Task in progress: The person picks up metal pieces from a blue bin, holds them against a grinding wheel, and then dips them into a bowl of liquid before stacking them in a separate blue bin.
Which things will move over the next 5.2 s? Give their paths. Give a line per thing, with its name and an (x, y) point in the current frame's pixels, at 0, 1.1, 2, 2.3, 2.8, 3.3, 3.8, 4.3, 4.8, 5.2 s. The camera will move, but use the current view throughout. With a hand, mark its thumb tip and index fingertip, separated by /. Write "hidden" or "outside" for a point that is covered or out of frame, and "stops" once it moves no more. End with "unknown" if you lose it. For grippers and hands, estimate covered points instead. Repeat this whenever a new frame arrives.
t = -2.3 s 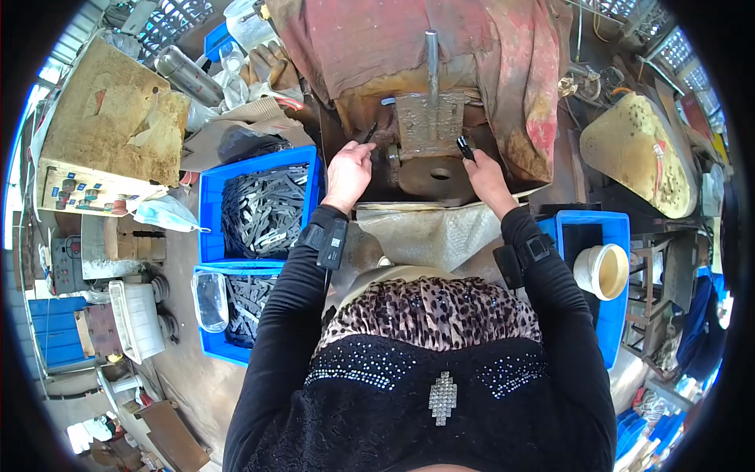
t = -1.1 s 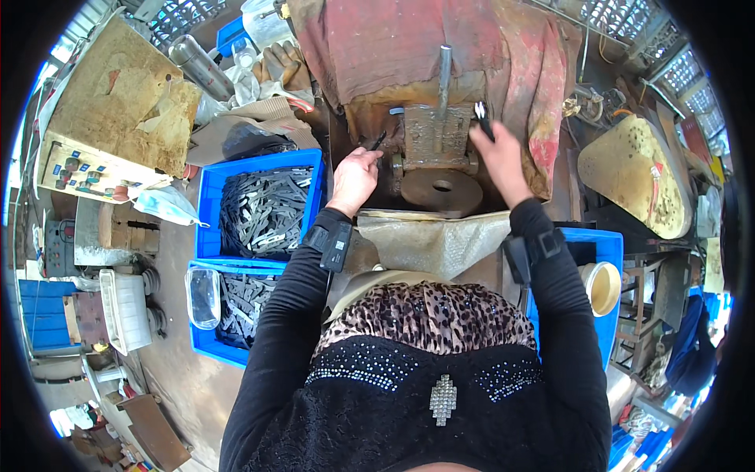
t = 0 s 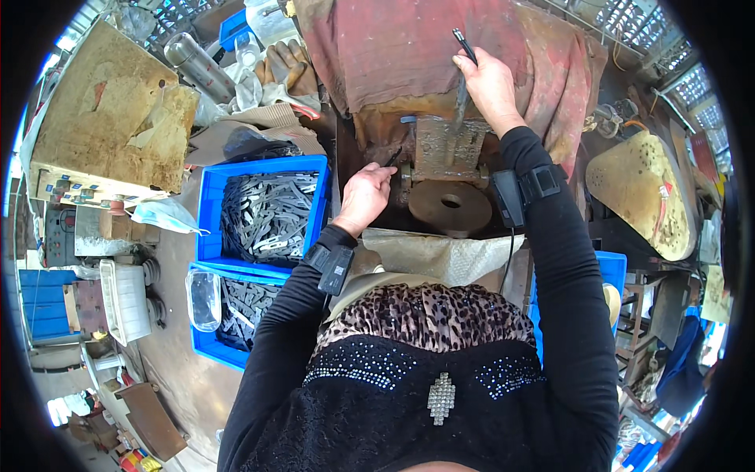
hinged metal clamp plate with lever handle: (451, 144) (451, 145) (454, 160) (468, 200) (469, 215) (469, 219) (469, 219) (473, 215) (469, 212) (448, 174)
bunch of dark metal strips: (466, 47) (464, 46) (490, 125) (480, 256) (472, 276) (496, 193) (500, 205) (464, 291) (462, 295) (506, 146)
flat dark metal strip: hidden (386, 157) (384, 138) (411, 145) (414, 147) (416, 150) (419, 152) (440, 173) (449, 179) hidden
flat dark metal strip: hidden hidden hidden (449, 167) (430, 163) (459, 187) hidden hidden hidden hidden
right hand: (457, 58)/(465, 57) (454, 57)/(462, 54) (481, 136)/(482, 131) (467, 260)/(471, 245) (463, 284)/(464, 273) (487, 191)/(489, 178) (488, 221)/(484, 214) (456, 299)/(456, 283) (458, 296)/(462, 281) (484, 156)/(486, 143)

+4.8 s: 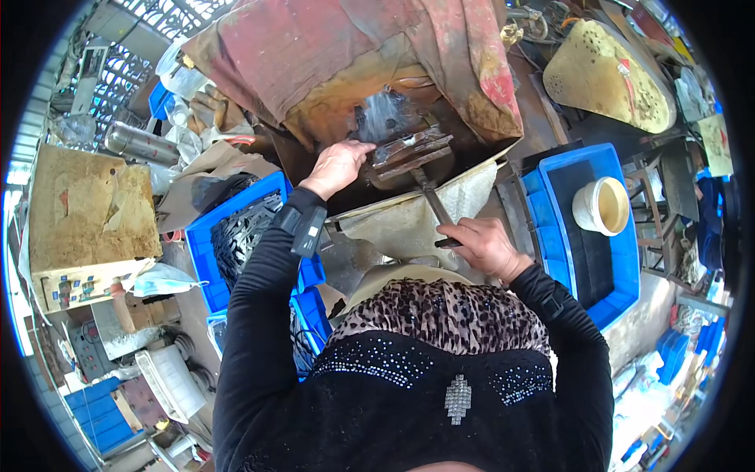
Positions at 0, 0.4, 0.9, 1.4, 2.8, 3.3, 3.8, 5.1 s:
hinged metal clamp plate with lever handle: (414, 160) (380, 134) (387, 108) stops
bunch of dark metal strips: (451, 243) (422, 83) (376, 6) (392, 0) (428, 154) (439, 129) (428, 141) (368, 21)
flat dark metal strip: hidden hidden hidden hidden hidden (275, 316) (267, 220) (338, 154)
left hand: (357, 157)/(371, 146) (326, 191)/(332, 172) (266, 262)/(265, 251) (252, 322)/(248, 313) (289, 321)/(286, 317) (266, 317)/(269, 313) (279, 219)/(279, 217) (342, 175)/(332, 155)
right hand: (448, 247)/(443, 230) (405, 102)/(403, 90) (362, 17)/(365, 16) (380, 16)/(379, 16) (431, 146)/(419, 145) (441, 131)/(434, 128) (426, 136)/(418, 135) (354, 34)/(367, 15)

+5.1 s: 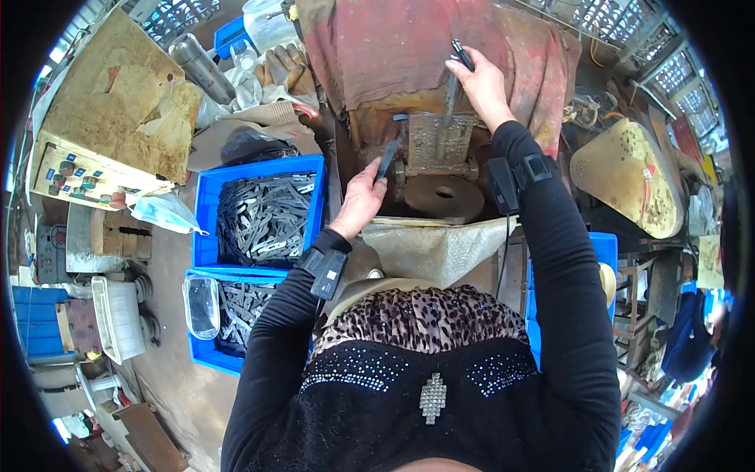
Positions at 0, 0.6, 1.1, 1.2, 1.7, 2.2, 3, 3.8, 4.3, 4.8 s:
bunch of dark metal strips: (464, 57) (454, 55) (453, 55) (453, 55) (452, 55) (451, 55) (451, 51) (457, 47) (460, 43) (461, 41)
flat dark metal strip: (386, 162) (389, 159) (373, 149) (371, 149) (369, 146) (371, 148) (368, 147) (375, 151) (377, 152) (381, 152)
right hand: (448, 63)/(463, 51) (442, 61)/(448, 57) (442, 62)/(446, 58) (441, 62)/(446, 58) (440, 62)/(445, 59) (440, 64)/(443, 60) (440, 59)/(448, 61) (441, 59)/(455, 61) (443, 56)/(458, 59) (447, 56)/(461, 56)

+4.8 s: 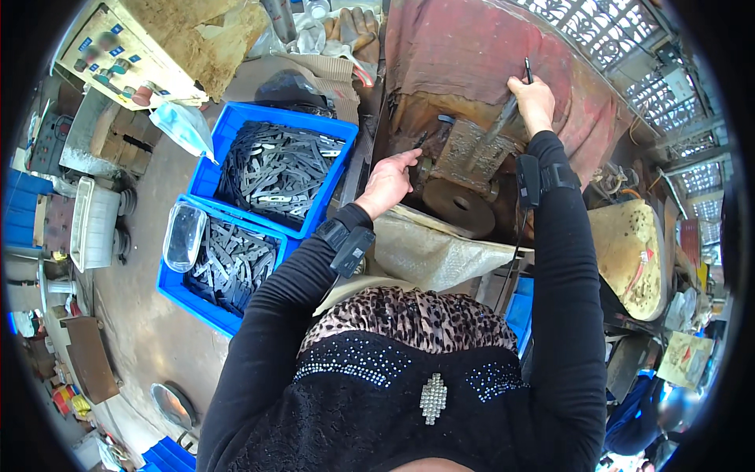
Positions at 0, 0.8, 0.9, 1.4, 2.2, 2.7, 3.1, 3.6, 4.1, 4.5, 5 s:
hinged metal clamp plate with lever handle: (477, 155) (476, 198) (474, 202) (474, 204) (474, 204) (474, 204) (474, 204) (474, 204) (468, 199) (483, 172) (454, 141)
bunch of dark metal strips: (528, 73) (474, 265) (464, 273) (511, 242) (507, 210) (490, 268) (519, 259) (534, 244) (528, 200) (539, 240) (518, 309)
flat dark metal strip: hidden (463, 180) (463, 180) (450, 163) (486, 200) hidden hidden hidden hidden hidden hidden
flat dark metal strip: (418, 144) (433, 148) (430, 154) hidden hidden (452, 165) (456, 176) (461, 178) hidden hidden hidden
left hand: (401, 173)/(419, 152) (426, 165)/(431, 157) (424, 171)/(425, 165) (423, 173)/(413, 173) (468, 216)/(474, 208) (426, 163)/(447, 158) (429, 169)/(451, 171) (419, 171)/(439, 166) (444, 252)/(464, 252) (483, 152)/(488, 140) (486, 75)/(486, 69)
right hand: (511, 80)/(522, 85) (466, 260)/(482, 257) (457, 272)/(473, 266) (490, 253)/(493, 245) (507, 204)/(505, 194) (473, 269)/(477, 259) (500, 259)/(501, 253) (529, 239)/(528, 227) (517, 204)/(522, 197) (528, 241)/(531, 233) (511, 309)/(511, 301)

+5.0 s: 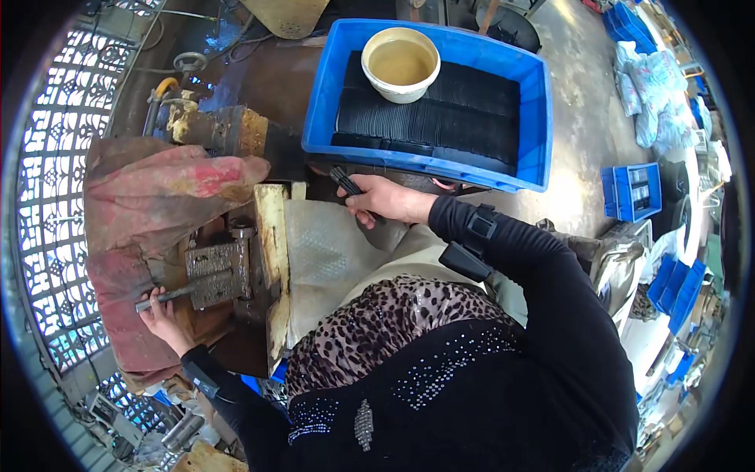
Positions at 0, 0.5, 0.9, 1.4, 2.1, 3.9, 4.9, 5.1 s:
bunch of dark metal strips: (348, 185) (357, 160) (347, 170) (351, 171) (362, 158) (337, 163) (461, 130) (450, 118)
left hand: (151, 298)/(147, 294) (205, 247)/(198, 239) (335, 163)/(342, 155) (331, 165)/(337, 157) (343, 165)/(348, 152) (322, 165)/(322, 156) (252, 205)/(241, 194) (253, 203)/(242, 193)
right hand: (347, 203)/(340, 197) (358, 172)/(348, 171) (355, 187)/(344, 189) (376, 186)/(367, 180) (387, 174)/(386, 180) (370, 160)/(382, 151) (472, 128)/(475, 130) (464, 113)/(470, 113)

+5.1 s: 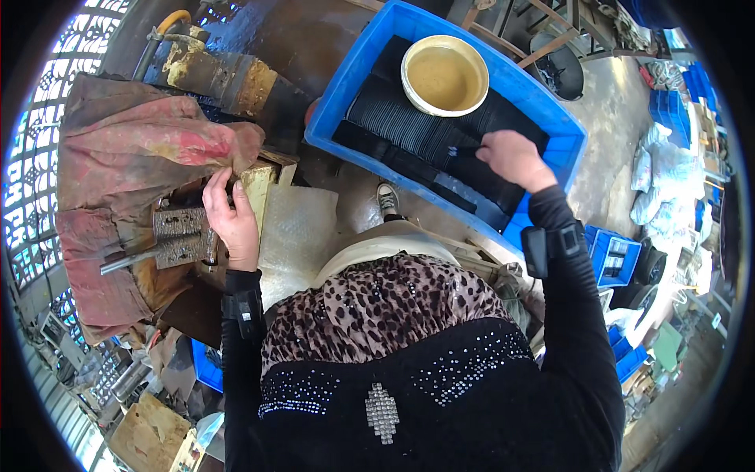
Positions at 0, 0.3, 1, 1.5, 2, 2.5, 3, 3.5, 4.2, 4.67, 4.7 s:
hinged metal clamp plate with lever handle: (181, 237) (181, 237) (181, 237) (181, 237) (181, 237) (181, 237) (181, 237) (181, 237) (191, 216) stops
bunch of dark metal strips: (470, 151) (458, 82) (484, 111) (457, 182) (452, 186) (457, 185) hidden hidden hidden hidden hidden
left hand: (237, 184)/(228, 170) (239, 182)/(229, 169) (240, 181)/(231, 169) (240, 181)/(229, 168) (240, 183)/(228, 168) (241, 182)/(229, 168) (219, 261)/(205, 251) (240, 351)/(230, 349) (258, 388)/(253, 387) (289, 393)/(286, 392) (289, 392)/(286, 391)
right hand: (486, 153)/(491, 154) (463, 83)/(473, 82) (494, 133)/(500, 125) (469, 192)/(473, 187) (467, 204)/(463, 191) (469, 187)/(466, 178) (327, 165)/(320, 153) (119, 229)/(114, 193) (99, 212)/(104, 174) stops

